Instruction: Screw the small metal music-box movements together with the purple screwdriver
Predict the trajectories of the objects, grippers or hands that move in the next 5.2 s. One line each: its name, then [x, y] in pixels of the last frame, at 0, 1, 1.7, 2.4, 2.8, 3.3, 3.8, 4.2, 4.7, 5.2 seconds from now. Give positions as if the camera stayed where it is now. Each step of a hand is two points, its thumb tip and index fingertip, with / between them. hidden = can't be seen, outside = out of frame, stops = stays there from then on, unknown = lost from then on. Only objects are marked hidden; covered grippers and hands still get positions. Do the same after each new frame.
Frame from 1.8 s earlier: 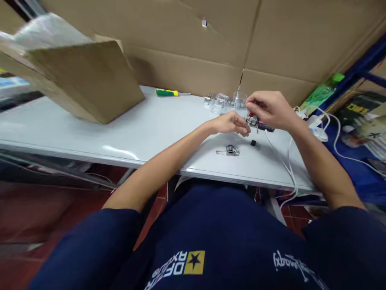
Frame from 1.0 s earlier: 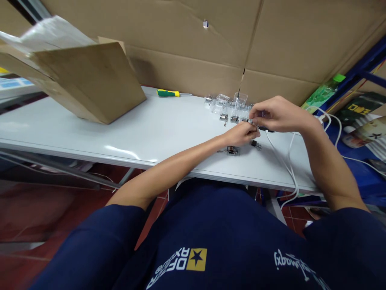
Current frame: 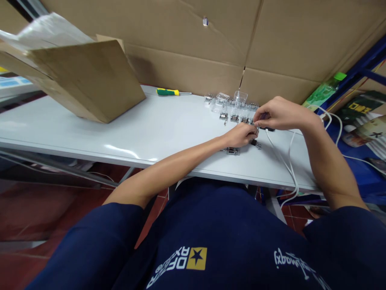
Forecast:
left hand: [254, 136]/[256, 141] [251, 146]/[262, 140] stops

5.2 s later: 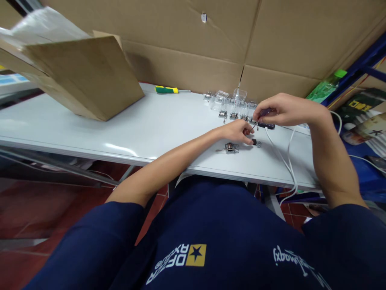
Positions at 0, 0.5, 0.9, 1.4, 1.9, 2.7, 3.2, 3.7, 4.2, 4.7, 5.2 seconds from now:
purple screwdriver: [260, 117] [255, 119] [254, 119] [252, 120] [252, 121] [253, 122] [253, 122] [253, 122] [253, 123] [253, 123] [247, 133]
metal music-box movement: [230, 148] [232, 149] [224, 139] [211, 115] [211, 113] stops
left hand: [251, 144]/[252, 137] [230, 147]/[241, 149] [222, 139]/[226, 139] [208, 116]/[211, 115] [207, 115]/[213, 113] [211, 114]/[213, 114] [209, 115]/[213, 114] [210, 114]/[214, 114] stops
right hand: [261, 123]/[255, 123] [256, 123]/[249, 121] [255, 122]/[250, 121] [252, 122]/[249, 122] [253, 123]/[250, 123] [256, 124]/[253, 124] [256, 125]/[253, 125] [256, 125]/[252, 125] [255, 125]/[252, 125] [256, 125]/[252, 126] [249, 138]/[245, 140]

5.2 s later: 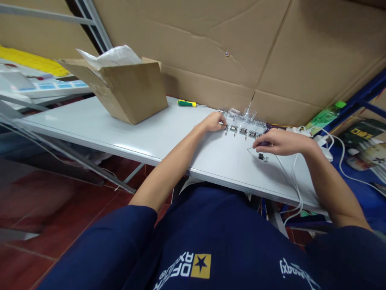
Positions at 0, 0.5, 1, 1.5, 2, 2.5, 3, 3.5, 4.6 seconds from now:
purple screwdriver: [257, 147] [246, 165] stops
right hand: [258, 151]/[255, 153] [244, 177]/[245, 174] [246, 179]/[242, 174] [247, 178]/[243, 174] stops

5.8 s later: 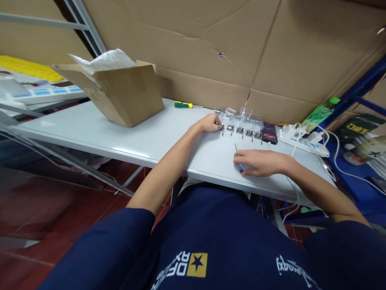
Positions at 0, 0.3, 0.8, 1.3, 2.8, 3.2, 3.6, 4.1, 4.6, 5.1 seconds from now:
metal music-box movement: [222, 127] [221, 127] [221, 128] [223, 130] [223, 134] stops
left hand: [220, 129]/[221, 129] [220, 129]/[222, 127] [219, 129]/[220, 129] [223, 133]/[222, 131] [221, 141]/[225, 135] [221, 142]/[225, 136] [221, 143]/[225, 137] [220, 140]/[226, 132] [223, 134]/[222, 134] [223, 135]/[224, 134]
right hand: [244, 175]/[240, 171] [243, 175]/[240, 171] [243, 175]/[239, 171] [238, 165]/[239, 165] [236, 147]/[233, 142] [236, 148]/[230, 145] [237, 145]/[231, 143] [237, 148]/[231, 148] stops

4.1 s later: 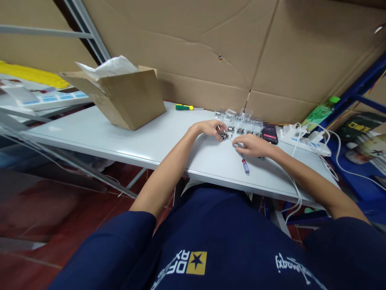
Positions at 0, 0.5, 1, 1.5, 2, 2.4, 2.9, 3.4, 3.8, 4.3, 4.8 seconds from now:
left hand: [221, 141]/[227, 133] [223, 135]/[223, 135] [224, 136]/[224, 135] [224, 137]/[224, 136] [225, 137]/[224, 136] [225, 136]/[224, 136] [225, 136]/[224, 136] [225, 137]/[224, 137] [225, 136]/[224, 137] [224, 135]/[224, 135] [219, 130]/[220, 130]
right hand: [238, 149]/[232, 149] [239, 148]/[233, 147] [240, 149]/[234, 149] [239, 149]/[234, 150] [239, 149]/[234, 150] [238, 149]/[233, 149] [239, 149]/[229, 147] [239, 150]/[228, 147] [239, 150]/[227, 146] [239, 151]/[227, 142] [244, 150]/[234, 145]

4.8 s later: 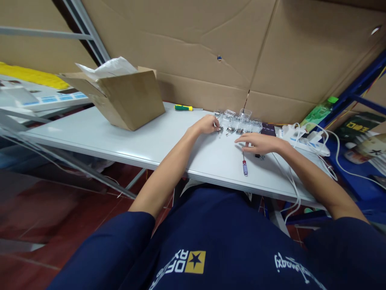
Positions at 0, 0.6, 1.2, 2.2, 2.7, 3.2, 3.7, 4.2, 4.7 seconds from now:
metal music-box movement: [220, 129] hidden hidden [221, 133] [218, 142] [238, 151] stops
left hand: [218, 130]/[219, 130] [224, 124]/[225, 127] [231, 126]/[232, 126] [221, 137]/[220, 134] [221, 147]/[224, 139] [236, 158]/[243, 152] [238, 159]/[245, 151] [249, 144]/[247, 145] [246, 145]/[244, 146]
right hand: [243, 150]/[234, 145] [251, 163]/[234, 154] [250, 153]/[240, 143] [255, 150]/[246, 146] [261, 157]/[251, 153] [260, 156]/[251, 151] [259, 155]/[252, 151] [249, 146]/[244, 141] [248, 147]/[246, 144]

